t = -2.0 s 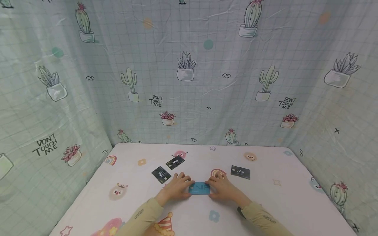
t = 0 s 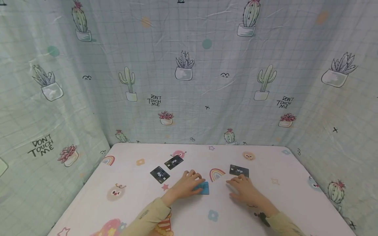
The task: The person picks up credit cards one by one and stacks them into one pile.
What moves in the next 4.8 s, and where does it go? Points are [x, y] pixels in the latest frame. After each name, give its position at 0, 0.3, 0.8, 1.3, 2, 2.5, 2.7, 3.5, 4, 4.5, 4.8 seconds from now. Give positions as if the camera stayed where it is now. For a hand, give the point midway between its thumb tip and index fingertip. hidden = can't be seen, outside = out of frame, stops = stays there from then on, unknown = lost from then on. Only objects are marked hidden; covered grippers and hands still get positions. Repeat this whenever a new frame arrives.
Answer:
black VIP card: [239, 170] [239, 170] [239, 170] [239, 170] [239, 171] [239, 171] [240, 172] [239, 173] [239, 177] stops
left hand: [203, 186] [209, 186] [220, 184] [226, 178] [234, 175] [235, 174] [235, 174] [235, 179] stops
right hand: [227, 189] [231, 189] [237, 187] [240, 182] [242, 175] [243, 175] [244, 175] [244, 178] [243, 180] stops

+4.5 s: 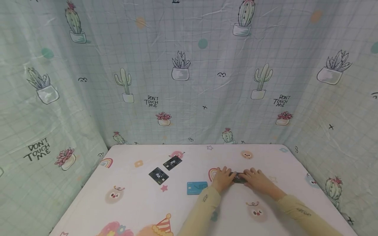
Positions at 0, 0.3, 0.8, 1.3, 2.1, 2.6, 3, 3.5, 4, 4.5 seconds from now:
black VIP card: [238, 178] [238, 177] [238, 178] [238, 178] [237, 178] [236, 178] [235, 178] [231, 180] [227, 183] [222, 186]
left hand: [235, 178] [235, 179] [234, 178] [234, 179] [233, 179] [232, 178] [230, 178] [225, 181] [221, 184] [216, 189]
right hand: [241, 180] [240, 179] [241, 179] [241, 179] [242, 180] [240, 180] [239, 180] [235, 181] [230, 184] [225, 187]

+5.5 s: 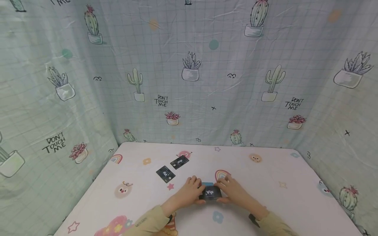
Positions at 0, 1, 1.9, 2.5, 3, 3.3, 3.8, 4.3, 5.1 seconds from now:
black VIP card: [210, 193] [205, 189] stops
left hand: [204, 196] [200, 191] [200, 190] [200, 189] [198, 190] stops

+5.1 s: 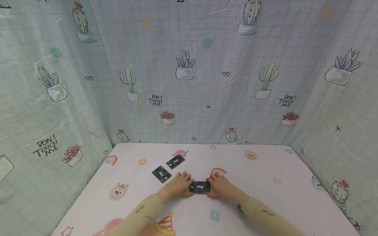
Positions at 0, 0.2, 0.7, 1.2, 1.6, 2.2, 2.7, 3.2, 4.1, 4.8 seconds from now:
left hand: [192, 189] [192, 189] [193, 189] [193, 187] [189, 183] [175, 175] [164, 170] [163, 165] [171, 165] [172, 168]
right hand: [206, 189] [206, 188] [205, 189] [206, 187] [205, 184] [197, 174] [187, 168] [181, 164] [178, 161] [181, 165]

